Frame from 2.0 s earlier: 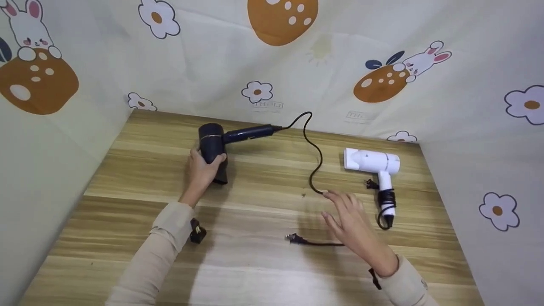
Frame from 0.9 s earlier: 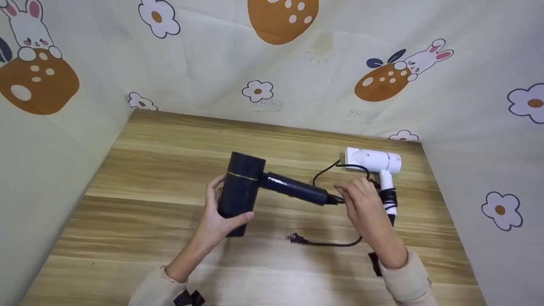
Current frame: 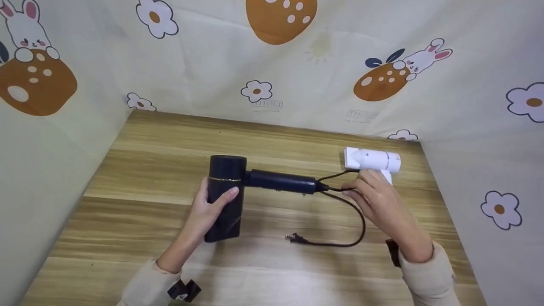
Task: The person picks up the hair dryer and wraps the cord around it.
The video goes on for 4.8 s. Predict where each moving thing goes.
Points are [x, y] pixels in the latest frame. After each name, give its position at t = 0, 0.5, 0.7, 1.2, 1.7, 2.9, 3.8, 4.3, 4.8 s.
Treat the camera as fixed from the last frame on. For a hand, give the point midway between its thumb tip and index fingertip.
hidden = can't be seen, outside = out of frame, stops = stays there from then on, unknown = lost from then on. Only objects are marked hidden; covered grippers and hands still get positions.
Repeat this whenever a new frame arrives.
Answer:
black hair dryer with cord: [246, 179] [252, 184] [255, 180] [256, 170] [253, 174] [249, 172] [250, 169] [259, 178] [265, 181]
left hand: [227, 186] [232, 188] [235, 188] [237, 178] [235, 179] [229, 180] [231, 176] [241, 181] [247, 183]
right hand: [339, 195] [342, 189] [347, 171] [301, 187] [316, 192] [313, 195] [313, 201] [323, 193] [330, 190]

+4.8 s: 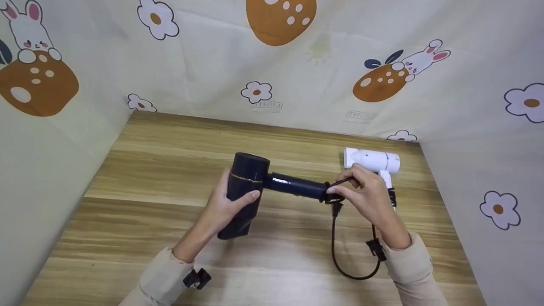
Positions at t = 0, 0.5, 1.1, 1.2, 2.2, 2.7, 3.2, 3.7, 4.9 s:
black hair dryer with cord: [265, 181] [266, 181] [256, 168] [254, 167] [256, 170] [254, 171] [264, 181] [265, 188] [255, 176]
left hand: [247, 183] [247, 181] [237, 174] [236, 173] [239, 175] [238, 177] [247, 186] [245, 190] [235, 183]
right hand: [330, 190] [328, 181] [305, 194] [303, 195] [311, 196] [314, 196] [321, 182] [321, 184] [305, 202]

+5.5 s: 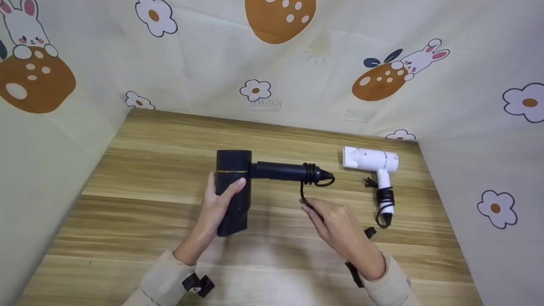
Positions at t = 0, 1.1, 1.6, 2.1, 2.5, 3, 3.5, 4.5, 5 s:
black hair dryer with cord: [251, 172] [264, 185] [262, 186] [256, 177] [252, 171] [253, 172] [262, 182] [268, 192] [259, 176]
left hand: [232, 179] [246, 189] [242, 187] [236, 183] [232, 178] [235, 178] [244, 186] [249, 193] [239, 183]
right hand: [301, 209] [320, 187] [319, 186] [307, 194] [296, 200] [300, 204] [311, 199] [316, 188] [304, 196]

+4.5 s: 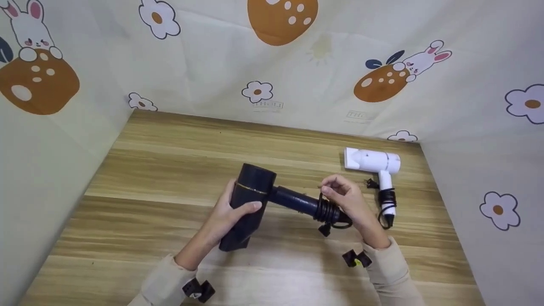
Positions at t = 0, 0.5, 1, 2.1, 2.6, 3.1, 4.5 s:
black hair dryer with cord: [270, 194] [261, 177] [254, 170] [274, 195] [275, 196] [271, 187] hidden
left hand: [251, 195] [241, 185] [236, 178] [256, 197] [255, 198] [251, 191] unknown
right hand: [318, 190] [306, 198] [298, 211] [324, 198] [322, 195] [319, 200] unknown

